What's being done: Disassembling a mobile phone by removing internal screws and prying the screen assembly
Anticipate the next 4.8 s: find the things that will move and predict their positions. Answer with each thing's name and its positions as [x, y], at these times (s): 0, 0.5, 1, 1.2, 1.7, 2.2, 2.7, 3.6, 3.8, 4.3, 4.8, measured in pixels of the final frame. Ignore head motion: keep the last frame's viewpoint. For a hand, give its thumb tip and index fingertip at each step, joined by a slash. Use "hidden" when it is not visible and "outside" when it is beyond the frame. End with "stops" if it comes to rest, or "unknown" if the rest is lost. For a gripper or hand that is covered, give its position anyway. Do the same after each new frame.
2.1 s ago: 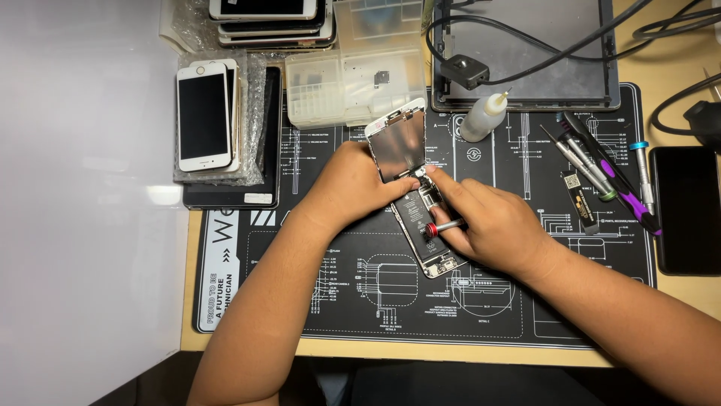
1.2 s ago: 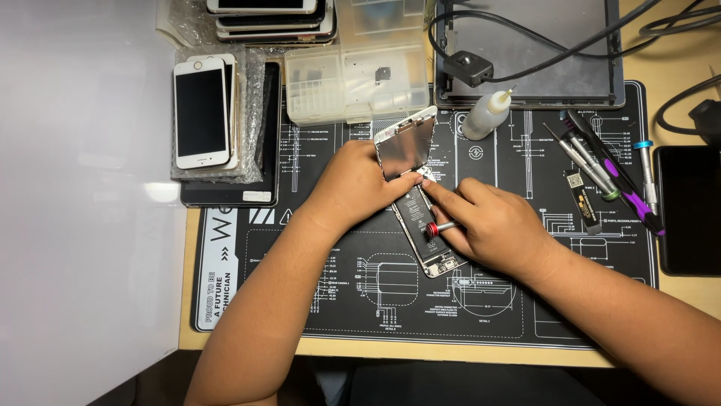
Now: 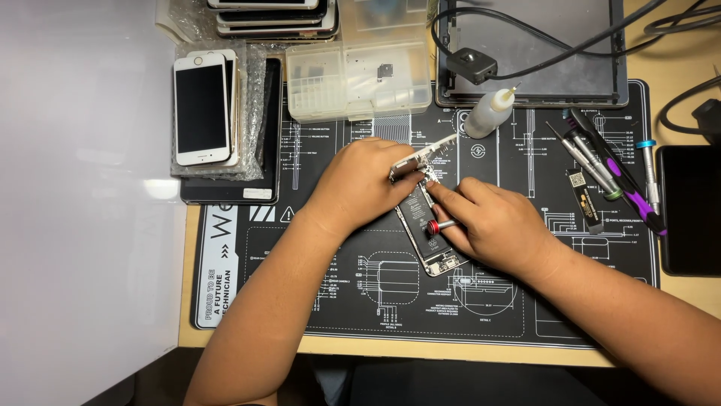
white phone screen assembly: [420, 159] [422, 170] [416, 159] [416, 158] [416, 159] [415, 157] [416, 160] [419, 162] [420, 162] [422, 166] [428, 179]
right hand: [438, 206]/[431, 189] [438, 218]/[440, 201] [437, 211]/[434, 192] [436, 208]/[434, 189] [437, 216]/[434, 194] [437, 207]/[431, 188] [436, 215]/[433, 193] [438, 206]/[430, 190] [436, 211]/[433, 193] stops

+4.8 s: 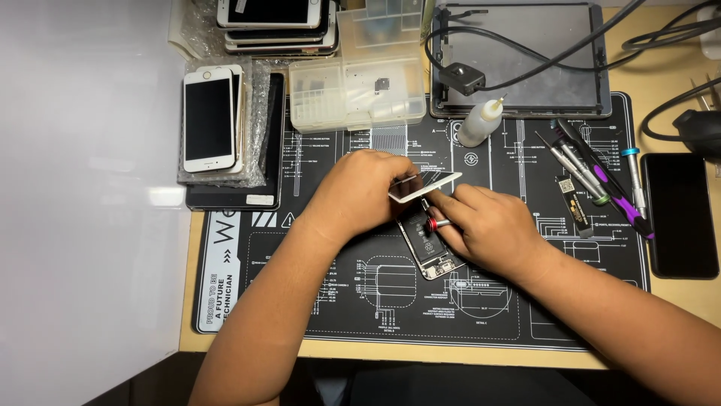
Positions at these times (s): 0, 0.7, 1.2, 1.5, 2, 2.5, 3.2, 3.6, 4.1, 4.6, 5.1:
white phone screen assembly: [424, 186] [427, 197] [426, 196] [428, 194] [428, 193] [422, 178] [422, 179] [420, 172] [419, 170] [415, 168] [415, 165]
red-capped silver screwdriver: [443, 222] [511, 226] [393, 115] [368, 68] [366, 65] [376, 68] [375, 72] [380, 86] [387, 47] [475, 60] [483, 179]
left hand: [408, 197]/[411, 183] [390, 195]/[399, 192] [397, 200]/[409, 193] [390, 196]/[397, 191] [397, 197]/[405, 188] [405, 201]/[413, 184] [403, 201]/[411, 185] [399, 195]/[404, 187] [397, 193]/[402, 186] [394, 195]/[394, 183] [401, 189]/[402, 182]
right hand: [436, 210]/[431, 196] [491, 195]/[479, 181] [392, 123]/[410, 129] [395, 89]/[403, 87] [394, 80]/[398, 77] [380, 99]/[403, 74] [394, 88]/[405, 70] [396, 87]/[403, 72] [394, 62]/[400, 57] [456, 58]/[442, 70] [465, 180]/[460, 184]

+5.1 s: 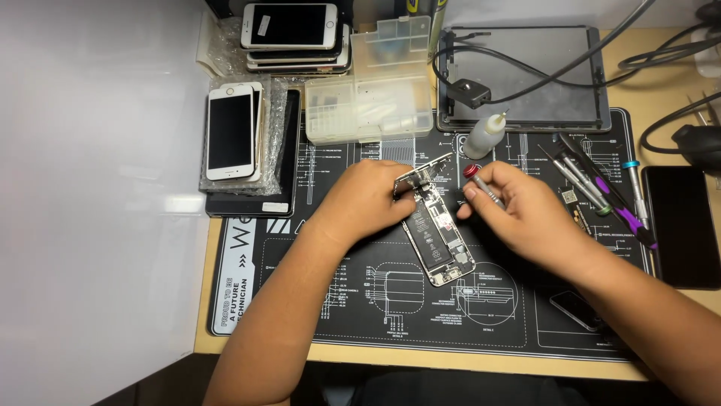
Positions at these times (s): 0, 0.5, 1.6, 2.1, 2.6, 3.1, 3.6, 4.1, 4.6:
white phone screen assembly: [421, 176] [422, 177] [423, 178] [424, 177] [429, 192] [425, 176] [418, 172] stops
red-capped silver screwdriver: [487, 189] [466, 195] [438, 206] [432, 209] [441, 213] stops
left hand: [409, 198]/[409, 192] [409, 198]/[410, 191] [413, 199]/[409, 193] [414, 198]/[408, 193] [409, 193]/[416, 189] [421, 191]/[414, 192] stops
right hand: [469, 190]/[465, 194] [459, 201]/[462, 195] [446, 211]/[445, 203] [445, 208]/[440, 202] [447, 214]/[442, 201] [448, 214]/[435, 200] [448, 218]/[434, 199] stops

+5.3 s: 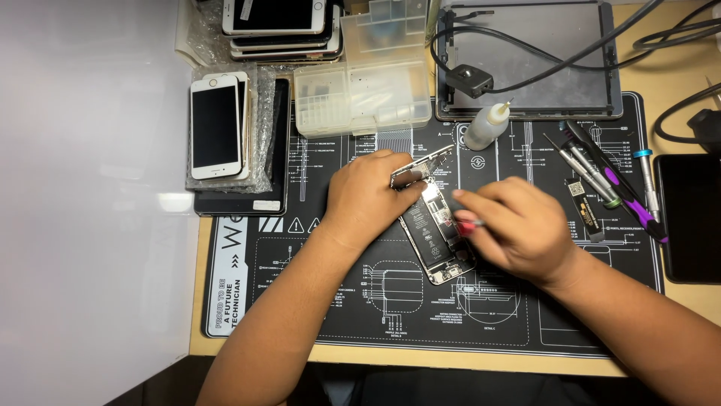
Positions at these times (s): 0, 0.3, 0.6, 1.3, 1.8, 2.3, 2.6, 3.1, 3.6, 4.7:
red-capped silver screwdriver: [474, 223] [584, 215] [541, 155] [510, 161] [535, 160] [529, 156] [520, 157] [521, 155] [516, 178] [463, 171]
right hand: [464, 216]/[455, 197] [564, 210]/[529, 205] [520, 156]/[534, 136] [488, 162]/[491, 152] [512, 160]/[560, 121] [511, 159]/[573, 119] [502, 161]/[559, 118] [500, 158]/[556, 118] [496, 187]/[558, 149] [450, 180]/[485, 139]

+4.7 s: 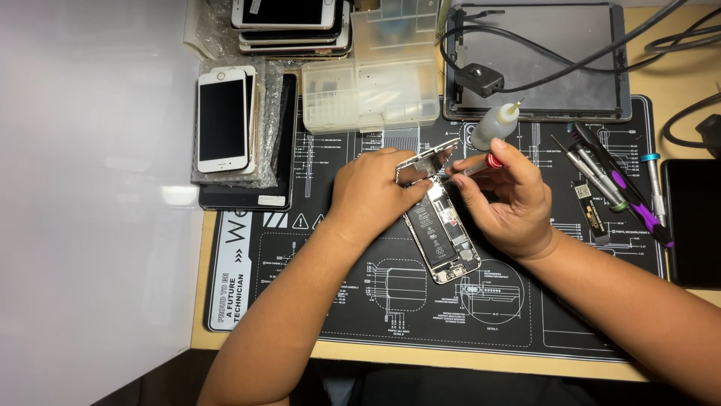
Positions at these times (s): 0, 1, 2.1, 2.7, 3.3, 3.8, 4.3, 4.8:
red-capped silver screwdriver: [471, 169] [461, 172] [458, 170] [453, 179] stops
right hand: [458, 178]/[495, 137] [452, 178]/[475, 145] [450, 171]/[466, 143] [448, 178]/[452, 159] [446, 181]/[456, 158] [450, 181]/[459, 164] [449, 178]/[450, 165] [450, 179]/[457, 162]

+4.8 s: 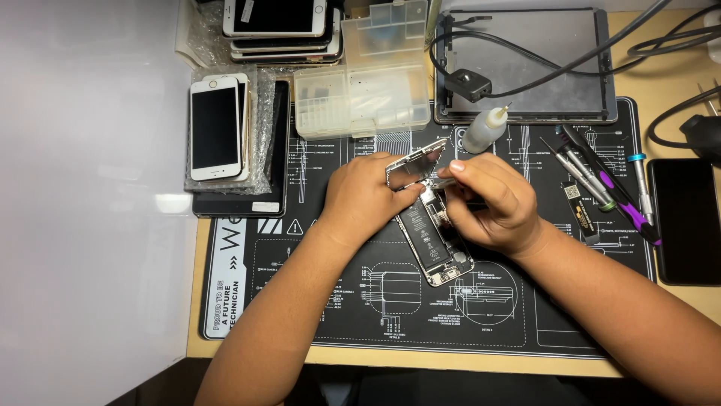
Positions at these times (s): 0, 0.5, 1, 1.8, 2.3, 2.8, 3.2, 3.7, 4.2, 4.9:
red-capped silver screwdriver: [445, 182] [445, 178] [443, 179] [441, 184] [516, 171] [495, 163] stops
left hand: [418, 189]/[412, 176] [418, 188]/[412, 176] [418, 188]/[410, 179] [400, 198]/[400, 183] [394, 192]/[407, 179] [392, 193]/[399, 187] [402, 194]/[395, 188] stops
right hand: [442, 183]/[447, 167] [438, 180]/[446, 161] [436, 184]/[442, 165] [433, 194]/[440, 167] [511, 176]/[567, 155] [489, 171]/[519, 130] [483, 169]/[514, 125] [499, 167]/[536, 115] [489, 164]/[524, 113] [489, 165]/[525, 114]

